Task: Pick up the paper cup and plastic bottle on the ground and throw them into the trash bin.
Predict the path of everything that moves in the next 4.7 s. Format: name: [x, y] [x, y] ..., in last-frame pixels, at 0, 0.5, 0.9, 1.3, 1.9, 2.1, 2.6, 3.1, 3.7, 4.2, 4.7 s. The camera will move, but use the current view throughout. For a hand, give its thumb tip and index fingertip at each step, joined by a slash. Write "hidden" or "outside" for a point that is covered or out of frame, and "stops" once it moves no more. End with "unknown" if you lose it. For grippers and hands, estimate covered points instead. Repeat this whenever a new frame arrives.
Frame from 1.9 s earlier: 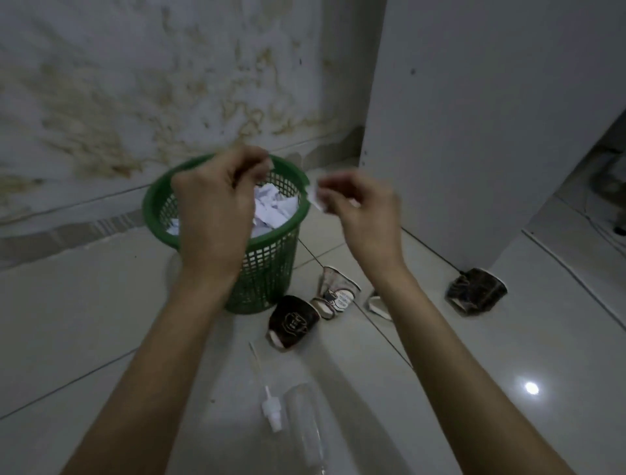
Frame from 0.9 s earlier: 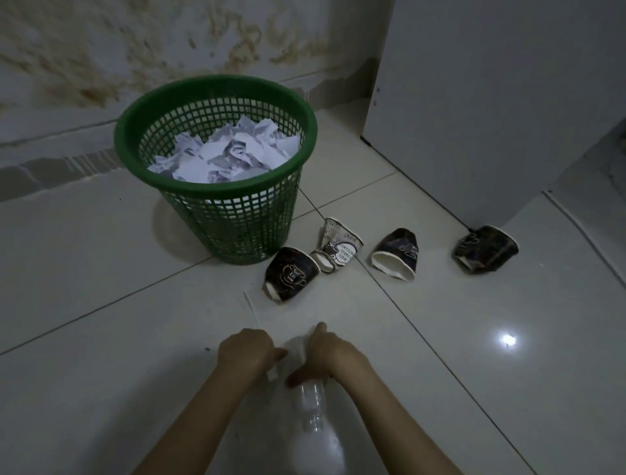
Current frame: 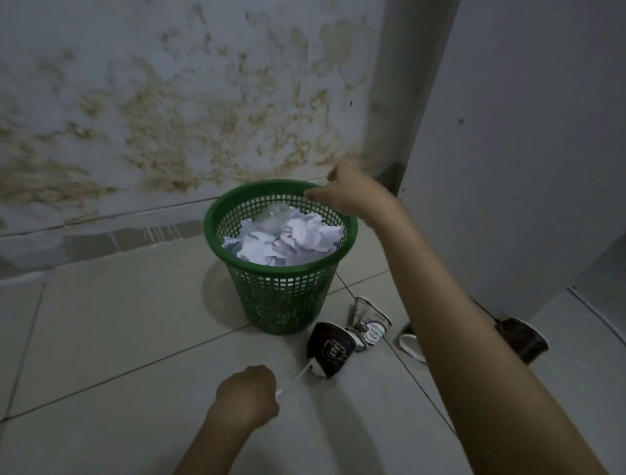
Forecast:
dark paper cup with gold logo: [330, 349] [330, 349] [330, 349] [338, 338] [354, 258] [311, 203] [295, 234] [296, 252] [296, 240] stops
light patterned paper cup: [368, 324] [368, 324] [368, 324] [368, 325] [356, 332] [356, 317] [368, 274] [296, 229] [290, 207] stops
dark paper cup with white inside: [411, 343] [411, 343] [411, 343] [411, 343] [411, 343] [411, 343] [411, 343] [411, 343] [411, 343] [414, 328] [336, 172]
white spray pump with tube: [278, 394] [238, 210] [260, 234] [274, 251] hidden hidden hidden hidden hidden hidden hidden
left hand: [282, 393]/[266, 379] [256, 215]/[236, 215] [338, 248]/[325, 236] [351, 358]/[316, 316] [381, 295]/[341, 252] [318, 233]/[292, 185] [302, 243]/[287, 223] [276, 236]/[267, 223] [320, 226]/[320, 222] [351, 252]/[354, 250] [275, 220]/[269, 210]
right hand: [301, 191]/[318, 187] [337, 186]/[350, 184] [356, 208]/[371, 204] [361, 298]/[372, 296] [348, 306]/[367, 296] [340, 319]/[364, 303] [365, 267]/[379, 265] [307, 242]/[306, 222] [435, 274]/[452, 264] [398, 331]/[433, 312] [335, 192]/[336, 151]

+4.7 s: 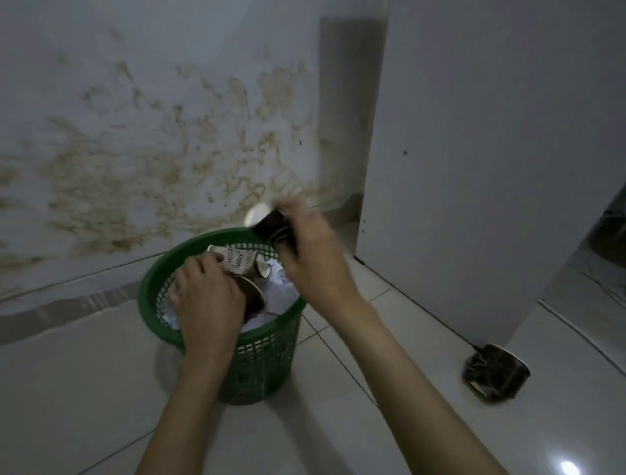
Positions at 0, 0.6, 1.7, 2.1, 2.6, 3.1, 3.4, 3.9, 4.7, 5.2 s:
green plastic waste basket: [230, 313] [230, 313] [230, 313] [230, 313] [230, 313] [230, 313] [230, 313] [230, 313] [233, 313] [206, 324]
dark paper cup with white inside: [271, 225] [269, 287] [278, 287] stops
crumpled dark paper cup: [496, 373] [496, 373] [502, 368] [490, 364] [454, 353] [375, 295] [282, 228] [272, 245] [263, 249] [263, 249]
left hand: [218, 279]/[212, 268] [241, 293]/[240, 279] [247, 295]/[265, 273] [237, 300]/[253, 285] [239, 299]/[253, 287] [243, 290]/[256, 283] [241, 287]/[254, 277] [274, 273]/[254, 222] [200, 285]/[183, 254] [161, 303]/[160, 312]
right hand: [279, 244]/[272, 200] [274, 270]/[273, 234] [481, 387]/[505, 380] [461, 376]/[470, 362] [438, 364]/[460, 368] [382, 318]/[387, 308] [288, 250]/[291, 224] [274, 248]/[280, 228] [307, 266]/[318, 257] [308, 276]/[301, 282]

